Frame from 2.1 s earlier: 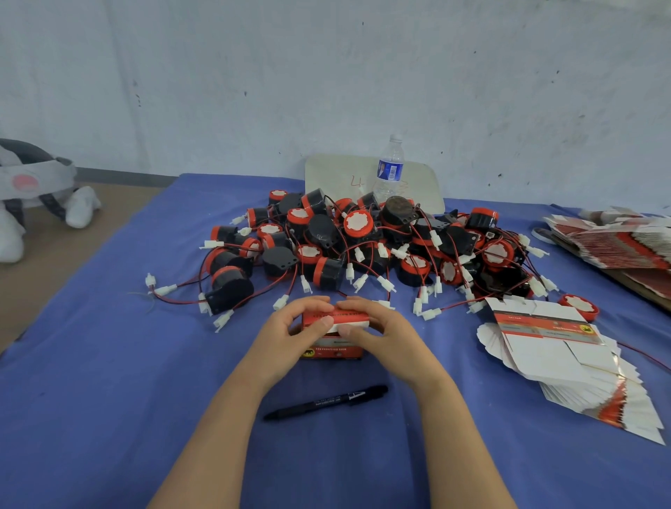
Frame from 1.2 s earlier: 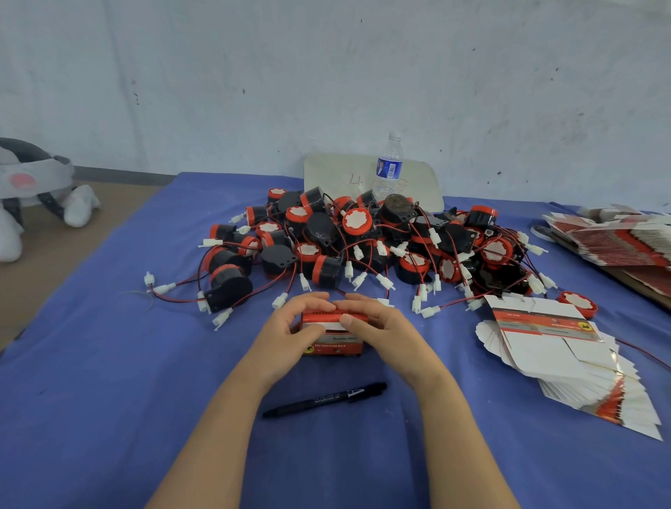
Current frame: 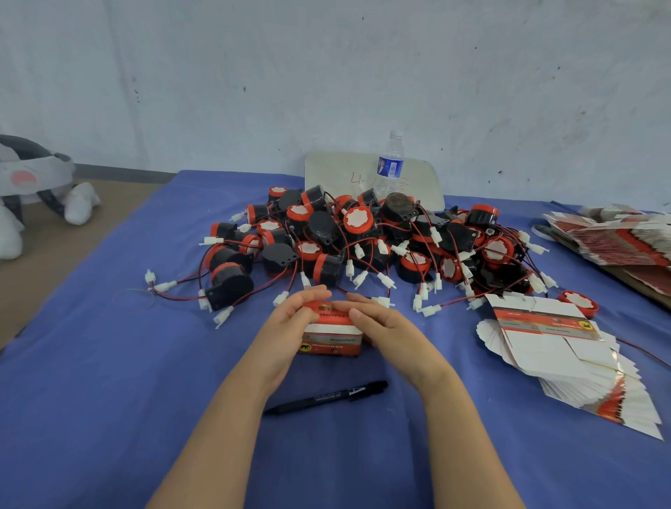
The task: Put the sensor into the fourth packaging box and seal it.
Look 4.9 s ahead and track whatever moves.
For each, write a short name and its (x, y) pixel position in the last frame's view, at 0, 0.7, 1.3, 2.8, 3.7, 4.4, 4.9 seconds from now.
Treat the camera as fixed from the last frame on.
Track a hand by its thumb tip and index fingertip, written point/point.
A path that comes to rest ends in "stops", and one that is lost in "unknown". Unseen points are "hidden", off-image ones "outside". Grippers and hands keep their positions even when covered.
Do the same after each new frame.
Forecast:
left hand: (313, 312)/(335, 291) (304, 326)/(333, 302) (309, 327)/(336, 311) (306, 326)/(333, 313) (317, 311)/(331, 285) (307, 312)/(309, 287) (306, 311)/(319, 295)
right hand: (346, 308)/(329, 299) (342, 316)/(330, 295) (340, 327)/(332, 299) (346, 316)/(329, 303) (348, 313)/(340, 295) (340, 310)/(348, 294) (316, 317)/(317, 299)

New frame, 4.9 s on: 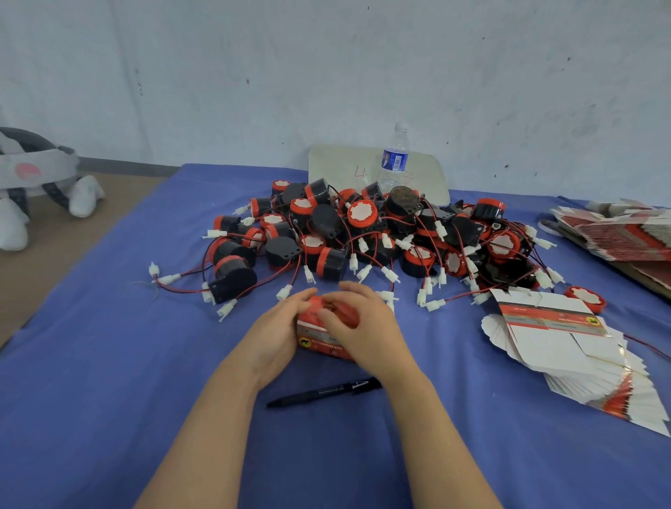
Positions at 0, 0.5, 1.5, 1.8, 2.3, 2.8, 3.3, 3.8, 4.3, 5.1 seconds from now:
red packaging box: (324, 326) (324, 320) (340, 305) (332, 306) (332, 309) (334, 313) (344, 321) (342, 307) (329, 282) hidden
left hand: (309, 304)/(322, 288) (300, 285)/(331, 294) (324, 278)/(353, 284) (314, 273)/(327, 258) (315, 276)/(323, 257) (314, 274)/(334, 263) (334, 280)/(356, 291) (342, 291)/(338, 284) (329, 278)/(337, 293) unknown
right hand: (319, 310)/(320, 292) (302, 317)/(311, 296) (351, 273)/(339, 261) (346, 280)/(340, 270) (349, 285)/(348, 290) (353, 284)/(335, 275) (349, 285)/(334, 284) (363, 271)/(341, 272) (352, 276)/(353, 275) unknown

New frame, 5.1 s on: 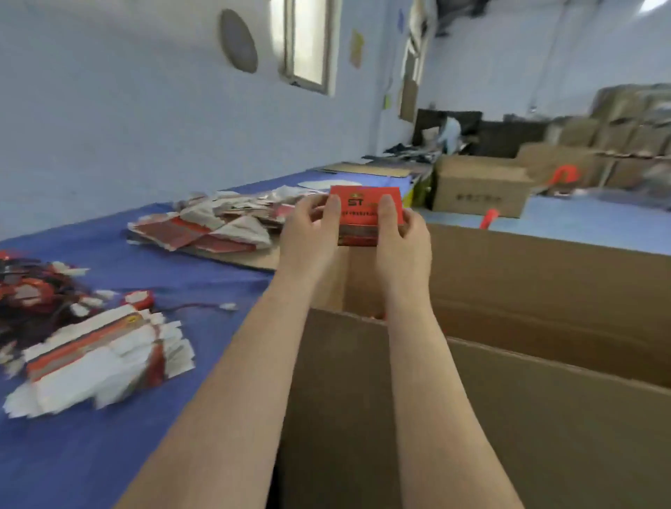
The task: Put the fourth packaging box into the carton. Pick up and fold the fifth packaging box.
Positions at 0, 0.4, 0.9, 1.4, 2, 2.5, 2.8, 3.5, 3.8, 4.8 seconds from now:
red and white packaging box: (86, 352) (86, 352) (86, 352) (97, 349) outside outside outside outside outside outside
left hand: (336, 193)/(337, 197) (416, 243)/(420, 243) outside outside outside outside outside outside outside outside
right hand: (389, 191)/(385, 203) (429, 256)/(441, 238) (24, 384)/(61, 355) (41, 387)/(46, 370) outside outside outside outside outside outside

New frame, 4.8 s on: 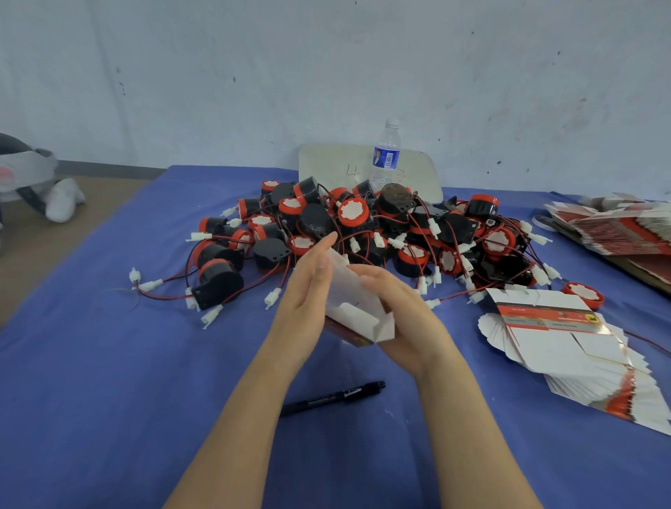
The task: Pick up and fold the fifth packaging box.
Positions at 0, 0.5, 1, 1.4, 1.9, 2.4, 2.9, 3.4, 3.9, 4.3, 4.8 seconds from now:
red and white packaging box: (354, 304) (353, 306) (354, 303) (354, 290) (364, 289) (340, 289) (348, 295) (348, 296) (337, 292) (335, 290) (322, 283)
left hand: (327, 255)/(342, 229) (337, 276)/(351, 250) (349, 289)/(348, 248) (375, 287)/(346, 239) (399, 301)/(359, 247) (349, 285)/(330, 254) (359, 319)/(332, 252) (355, 300)/(335, 256) (334, 294)/(335, 261) (322, 285)/(314, 251) (315, 282)/(310, 263)
right hand: (354, 279)/(338, 276) (342, 306)/(336, 264) (356, 284)/(343, 276) (370, 275)/(361, 286) (355, 293)/(371, 262) (342, 294)/(340, 264) (346, 277)/(336, 292) (340, 294)/(340, 269) (344, 291)/(341, 270) (343, 293)/(340, 263) (351, 282)/(353, 252)

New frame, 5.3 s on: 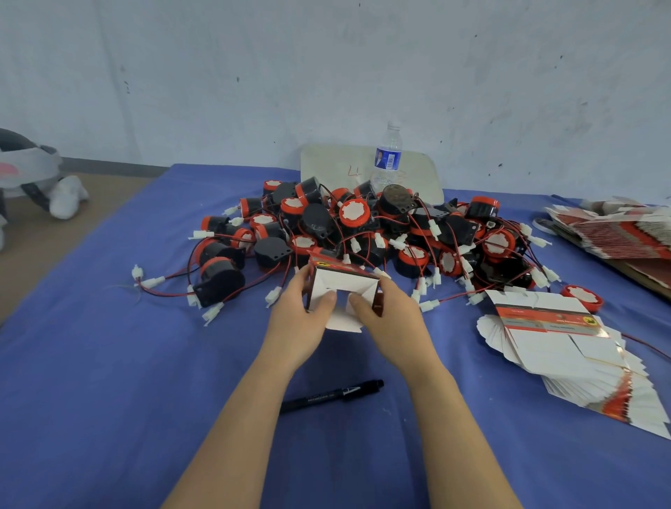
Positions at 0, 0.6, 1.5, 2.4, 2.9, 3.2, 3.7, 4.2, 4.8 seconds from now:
red and white packaging box: (343, 290) (323, 275) (350, 274) (319, 272) (339, 272) (346, 280) (342, 276) (337, 274) (352, 300)
left hand: (333, 287)/(326, 259) (309, 275)/(312, 253) (339, 277)/(329, 236) (310, 281)/(309, 250) (317, 274)/(321, 245) (335, 283)/(313, 247) (331, 280)/(311, 246) (337, 281)/(322, 244) (354, 324)/(316, 250)
right hand: (356, 293)/(356, 279) (340, 300)/(344, 250) (360, 283)/(359, 269) (329, 301)/(328, 272) (350, 271)/(373, 265) (352, 278)/(362, 264) (354, 273)/(360, 257) (352, 276)/(360, 260) (387, 250)/(371, 255)

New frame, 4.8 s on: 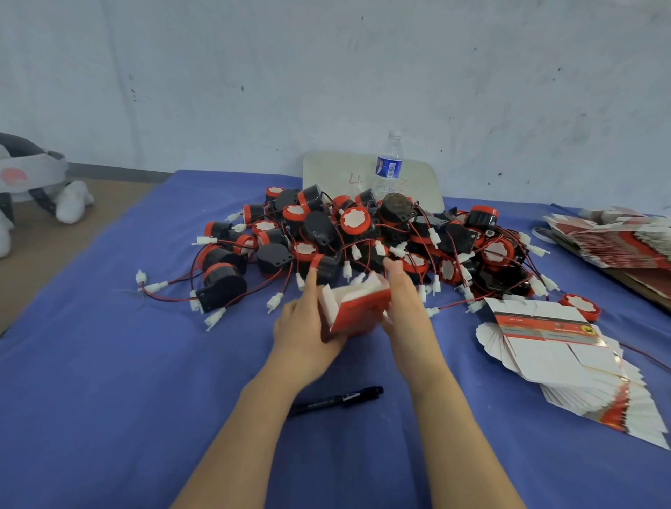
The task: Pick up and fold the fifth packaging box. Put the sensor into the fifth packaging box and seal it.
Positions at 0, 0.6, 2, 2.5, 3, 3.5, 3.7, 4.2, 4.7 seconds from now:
red and white packaging box: (352, 306) (353, 299) (342, 307) (339, 304) (333, 307) (328, 307) (322, 308) stops
black and red wired sensor: (222, 288) (222, 288) (222, 288) (222, 288) (222, 288) (222, 288) (222, 288) (212, 244) (357, 294)
left hand: (354, 330)/(317, 257) (371, 330)/(357, 329) (353, 325)/(351, 331) (315, 281)/(316, 262) (319, 296)/(290, 268) (305, 285)/(273, 273) (230, 291)/(188, 268) (229, 253)/(211, 251) (366, 317)/(371, 253)
right hand: (387, 258)/(371, 262) (350, 287)/(358, 284) (374, 303)/(375, 327) (361, 307)/(362, 299) (355, 307)/(356, 303) (356, 302)/(357, 305) (359, 289)/(363, 284) (371, 282)/(370, 275) (368, 272)/(348, 269)

